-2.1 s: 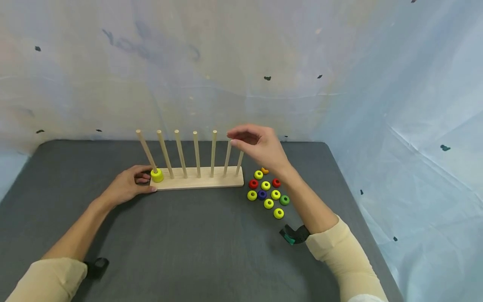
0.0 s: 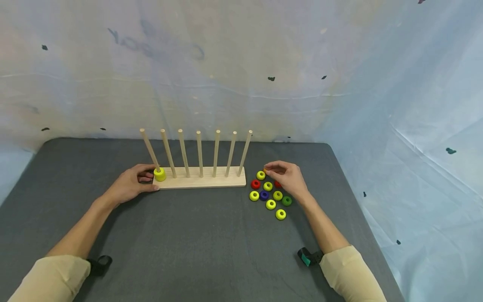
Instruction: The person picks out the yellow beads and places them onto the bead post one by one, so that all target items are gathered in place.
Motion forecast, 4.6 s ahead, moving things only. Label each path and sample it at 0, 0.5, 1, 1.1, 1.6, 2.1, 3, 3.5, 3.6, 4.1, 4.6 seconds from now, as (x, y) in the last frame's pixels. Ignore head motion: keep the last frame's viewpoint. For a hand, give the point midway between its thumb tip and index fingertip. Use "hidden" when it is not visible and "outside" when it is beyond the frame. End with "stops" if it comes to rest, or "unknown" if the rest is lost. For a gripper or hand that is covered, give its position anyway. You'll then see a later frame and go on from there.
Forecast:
yellow bead: (261, 175) (261, 175) (260, 175) (260, 175) (259, 176) (260, 176) (263, 164) (264, 153) (263, 151) (260, 138) (255, 126)
right hand: (262, 171) (261, 174) (259, 175) (259, 175) (256, 176) (256, 176) (258, 164) (261, 152) (260, 150) (257, 138) (252, 126)

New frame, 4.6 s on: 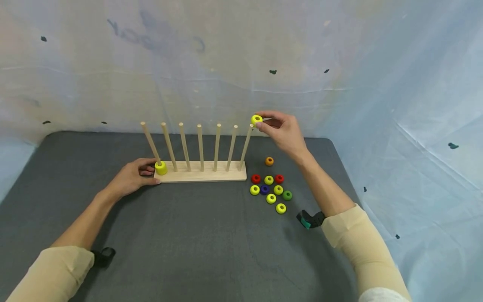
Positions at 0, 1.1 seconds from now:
yellow bead: (257, 120) (231, 110)
right hand: (253, 121) (228, 111)

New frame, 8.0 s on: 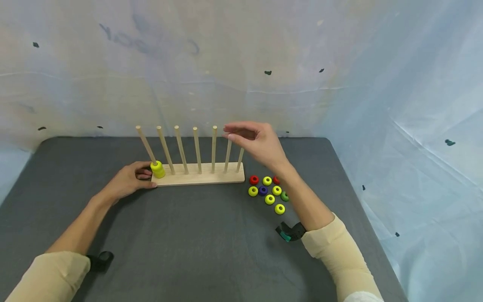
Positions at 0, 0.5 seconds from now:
right hand: (224, 134) (243, 145)

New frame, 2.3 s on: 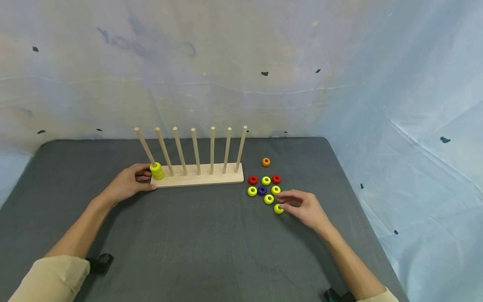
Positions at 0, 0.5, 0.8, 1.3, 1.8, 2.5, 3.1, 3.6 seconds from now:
yellow bead: (278, 209) (278, 209) (279, 208) (278, 209) (277, 206) (268, 196) (256, 183) (239, 172)
right hand: (277, 203) (275, 209) (275, 210) (274, 210) (273, 208) (264, 198) (252, 187) (234, 176)

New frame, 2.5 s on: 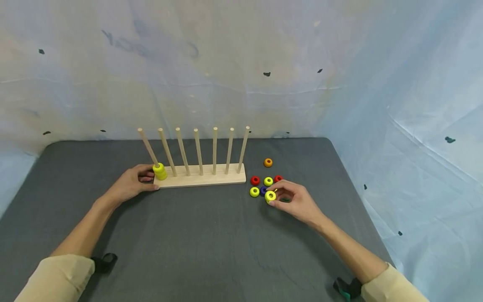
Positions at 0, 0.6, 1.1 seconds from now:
yellow bead: (270, 196) (258, 183) (241, 172)
right hand: (266, 199) (254, 187) (236, 176)

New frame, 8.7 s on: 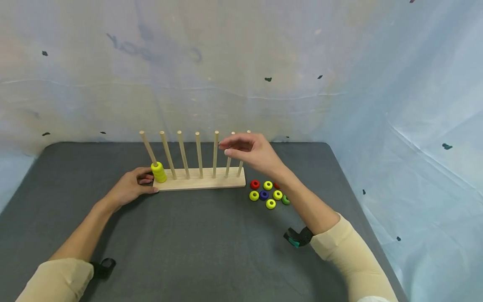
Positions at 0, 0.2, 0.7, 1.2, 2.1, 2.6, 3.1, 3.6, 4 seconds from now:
right hand: (220, 149) (225, 152) (242, 164) (255, 173) (271, 194) (272, 201) (272, 205) (267, 210) (265, 210)

